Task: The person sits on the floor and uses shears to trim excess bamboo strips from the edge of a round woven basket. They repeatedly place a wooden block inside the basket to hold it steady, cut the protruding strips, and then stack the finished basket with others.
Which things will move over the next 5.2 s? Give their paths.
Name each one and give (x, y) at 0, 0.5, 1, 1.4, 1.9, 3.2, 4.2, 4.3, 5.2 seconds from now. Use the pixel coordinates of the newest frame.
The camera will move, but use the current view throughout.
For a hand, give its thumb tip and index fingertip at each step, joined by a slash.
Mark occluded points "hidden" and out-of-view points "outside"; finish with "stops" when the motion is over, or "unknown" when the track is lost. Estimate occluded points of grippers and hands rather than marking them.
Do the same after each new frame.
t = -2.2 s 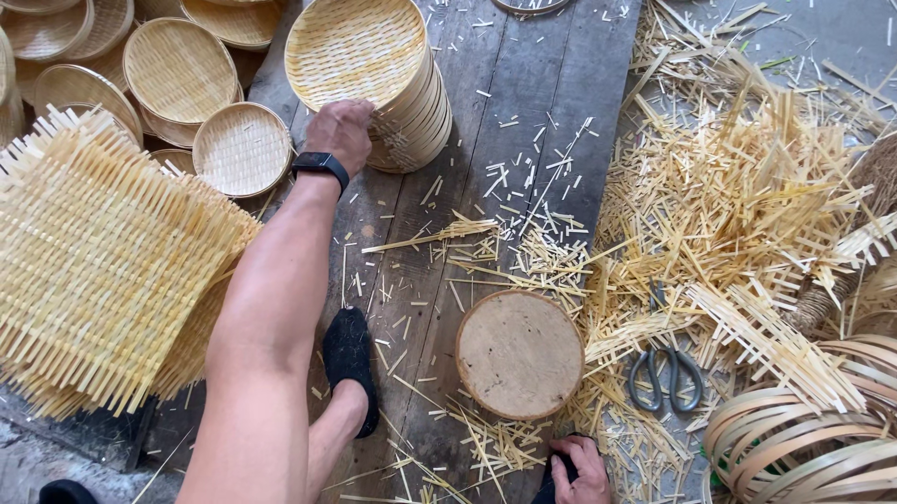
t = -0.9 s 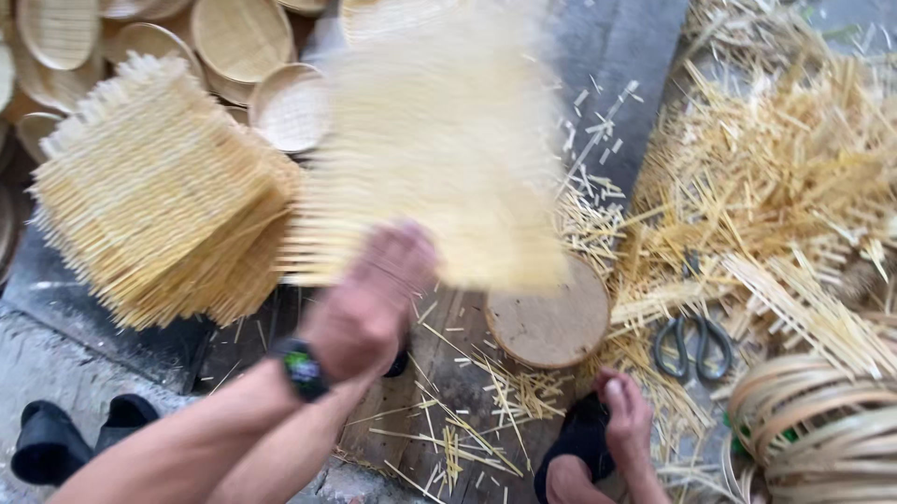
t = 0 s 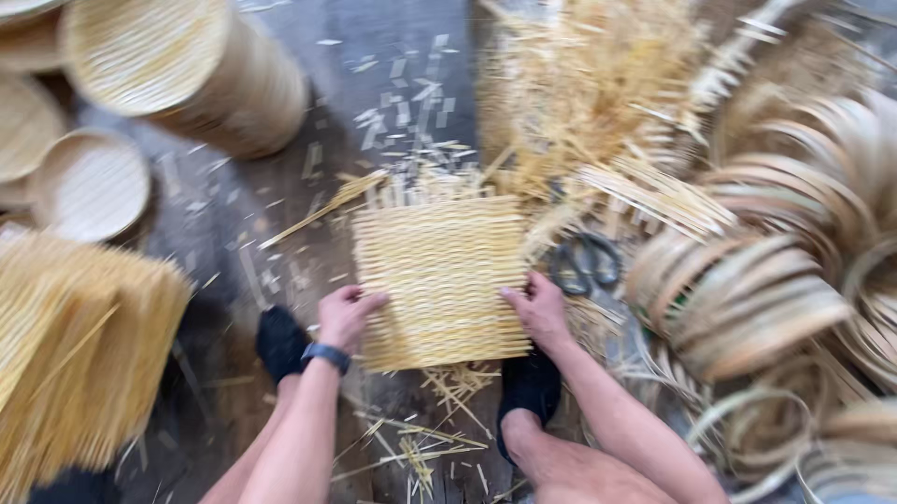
square woven bamboo mat: (442, 280) (443, 288) (443, 288) (443, 288) (443, 288) (443, 288) (443, 288) (443, 288) (454, 252)
thin bamboo hoop: hidden outside outside outside (479, 285) (441, 286) (451, 287) (447, 289) (452, 264)
left hand: (382, 298)/(374, 293) (358, 284)/(310, 273) (324, 282)/(282, 270) (358, 281)/(318, 253) (339, 262)/(363, 290) (382, 293)/(371, 285) (391, 297)/(382, 291) (390, 300)/(381, 294) (436, 211)/(436, 214)
right hand: (503, 290)/(509, 278) outside outside outside (601, 211)/(560, 256) (502, 278)/(503, 268) (510, 277)/(519, 267) (509, 280)/(516, 270) (419, 322)/(411, 286)

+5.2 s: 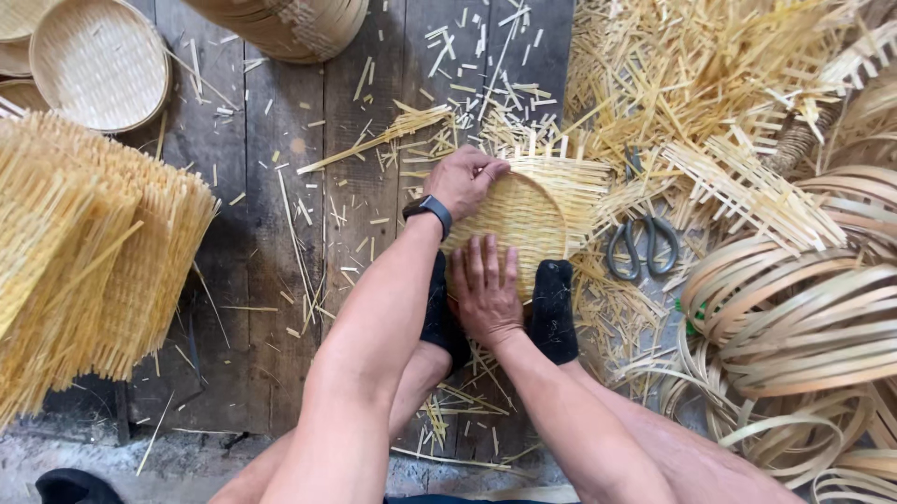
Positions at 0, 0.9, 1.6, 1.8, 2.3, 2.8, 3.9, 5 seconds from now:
square woven bamboo mat: (516, 224) (501, 243) (510, 237) (500, 247) (496, 290) (493, 267) stops
thin bamboo hoop: (506, 235) (498, 244) (507, 239) (496, 244) (484, 284) (484, 268) (491, 264) (490, 264)
round wooden block with handle: hidden hidden hidden hidden (484, 283) (486, 267) (494, 263) (495, 261)
metal shears: (639, 228) (639, 228) (639, 228) (639, 228) (647, 244) (672, 345) (662, 240) (581, 269)
left hand: (502, 171)/(498, 174) (505, 161)/(487, 179) (500, 152)/(470, 188) (505, 202)/(481, 192) (425, 319)/(446, 298) (512, 306)/(492, 227) (492, 292)/(533, 249) (539, 269)/(485, 219)
right hand: (454, 289)/(458, 251) (552, 174)/(544, 190) (567, 176)/(560, 198) (641, 181)/(643, 204) (632, 276)/(675, 256) (671, 355)/(683, 356) (630, 280)/(638, 288) (583, 283)/(613, 277)

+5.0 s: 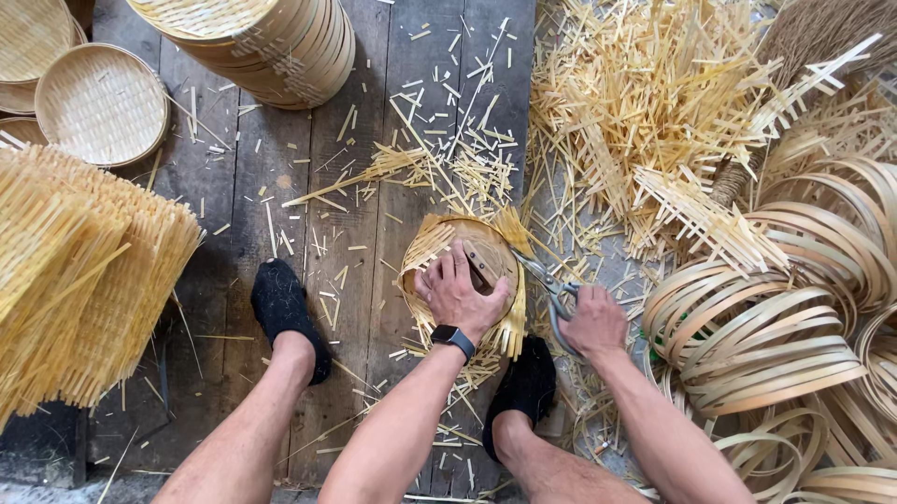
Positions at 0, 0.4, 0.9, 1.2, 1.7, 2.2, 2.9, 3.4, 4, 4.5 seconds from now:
round wooden block with handle: (467, 277) (470, 282) (475, 287) (477, 287) (475, 290) (475, 294) (470, 292) stops
metal shears: (552, 288) (563, 282) (547, 264) (558, 265) (545, 265) (562, 261) (551, 270) (556, 268) (536, 262) (542, 268)
left hand: (507, 284)/(457, 239) (508, 299)/(474, 243) (493, 323)/(499, 262) (501, 315)/(453, 246) (480, 319)/(478, 247) (471, 330)/(490, 256) (496, 316)/(452, 251) (477, 329)/(487, 257) (498, 320)/(492, 261) (480, 330)/(508, 280)
right hand: (553, 300)/(581, 296) (561, 288)/(586, 286) (566, 280)/(582, 273) (571, 280)/(591, 269) (564, 281)/(587, 271) (565, 285)/(599, 262) (571, 276)/(590, 276) (568, 276)/(590, 270) (551, 276)/(569, 264) (573, 271)/(582, 272)

